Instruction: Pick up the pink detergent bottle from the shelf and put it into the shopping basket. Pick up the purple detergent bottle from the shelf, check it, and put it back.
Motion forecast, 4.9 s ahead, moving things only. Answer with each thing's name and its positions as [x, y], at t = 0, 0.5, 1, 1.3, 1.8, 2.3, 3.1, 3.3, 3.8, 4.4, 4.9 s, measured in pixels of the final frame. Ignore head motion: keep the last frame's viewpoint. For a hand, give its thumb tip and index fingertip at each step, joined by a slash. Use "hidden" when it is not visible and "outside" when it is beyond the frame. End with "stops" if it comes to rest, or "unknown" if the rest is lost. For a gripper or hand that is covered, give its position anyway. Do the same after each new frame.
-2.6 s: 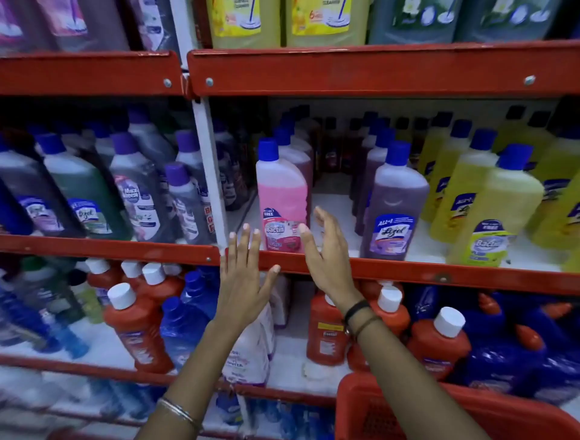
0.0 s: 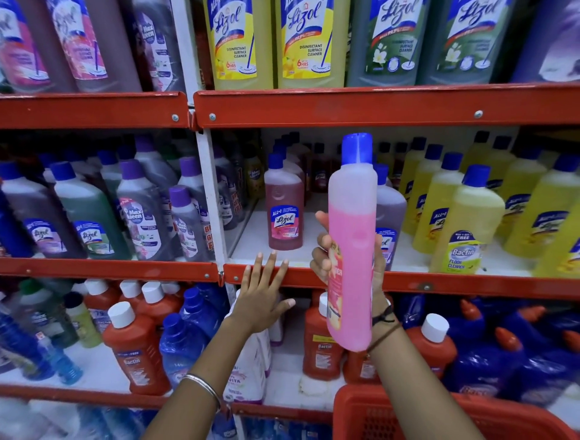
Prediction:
pink Bactin detergent bottle: hidden [411, 299] [448, 405] outside outside outside stops
purple Lizol detergent bottle: [388, 220] [388, 220] [388, 220] [388, 220] [388, 220] [388, 220] [377, 220] [381, 218] [398, 207] [419, 244] [413, 226]
left hand: [294, 298]/[285, 258] [355, 287]/[352, 270] [455, 412]/[438, 374] outside/[424, 421] outside [405, 397]/[391, 367] [342, 282]/[332, 254] [342, 285]/[333, 255] [342, 286]/[334, 255] [345, 280]/[332, 257] [345, 282]/[332, 255]

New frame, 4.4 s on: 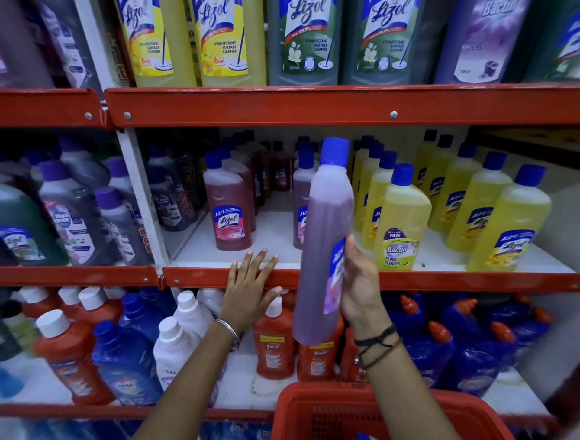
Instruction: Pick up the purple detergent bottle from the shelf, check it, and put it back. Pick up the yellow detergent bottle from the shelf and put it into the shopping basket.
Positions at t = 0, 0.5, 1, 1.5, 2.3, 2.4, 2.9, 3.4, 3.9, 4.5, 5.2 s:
purple Lizol detergent bottle: [324, 245] [324, 227] [322, 214] [313, 219] stops
yellow Bactin detergent bottle: [401, 221] [401, 221] [401, 221] [401, 221] [402, 221] [401, 219] [414, 208] [419, 212] [414, 244] [388, 264] [419, 380]
left hand: [282, 281]/[275, 257] [282, 282]/[274, 255] [282, 283]/[273, 252] [282, 285]/[273, 253] [305, 293]/[286, 258] [303, 293]/[285, 257] [303, 292]/[284, 257] [303, 292]/[283, 260] [303, 293]/[284, 260] [303, 295]/[286, 259] [422, 393]/[402, 353]
right hand: [346, 241]/[317, 233] [337, 230]/[325, 213] [324, 224]/[336, 207] [314, 228]/[323, 215] [400, 238]/[419, 217] [396, 241]/[405, 220] [397, 229]/[425, 213] [402, 241]/[456, 235] [433, 257]/[392, 242] [393, 252]/[340, 253] [421, 406]/[415, 355]

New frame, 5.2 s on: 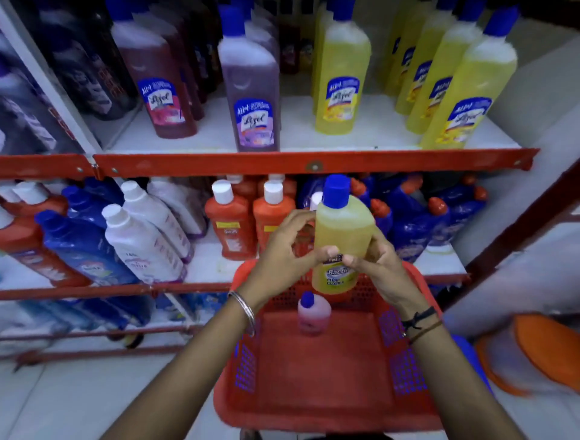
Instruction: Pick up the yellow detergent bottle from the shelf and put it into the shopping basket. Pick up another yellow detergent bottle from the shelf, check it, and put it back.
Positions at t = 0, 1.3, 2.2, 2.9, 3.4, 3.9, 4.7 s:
yellow Bactin detergent bottle: [341, 239] [353, 337] hidden hidden hidden hidden hidden
yellow Lizol detergent bottle: [471, 86] [471, 86] [470, 90] [507, 38] [480, 65] [503, 74] [484, 81]
left hand: [338, 247]/[329, 219] [338, 342]/[340, 315] [338, 190]/[330, 142] [337, 190]/[330, 137] [342, 184]/[331, 136] [342, 182]/[330, 137] [344, 178]/[331, 136]
right hand: [339, 259]/[347, 224] [369, 336]/[360, 320] [465, 114]/[483, 90] [476, 80]/[526, 69] [464, 106]/[521, 86] [532, 74]/[479, 78] [496, 84]/[484, 76]

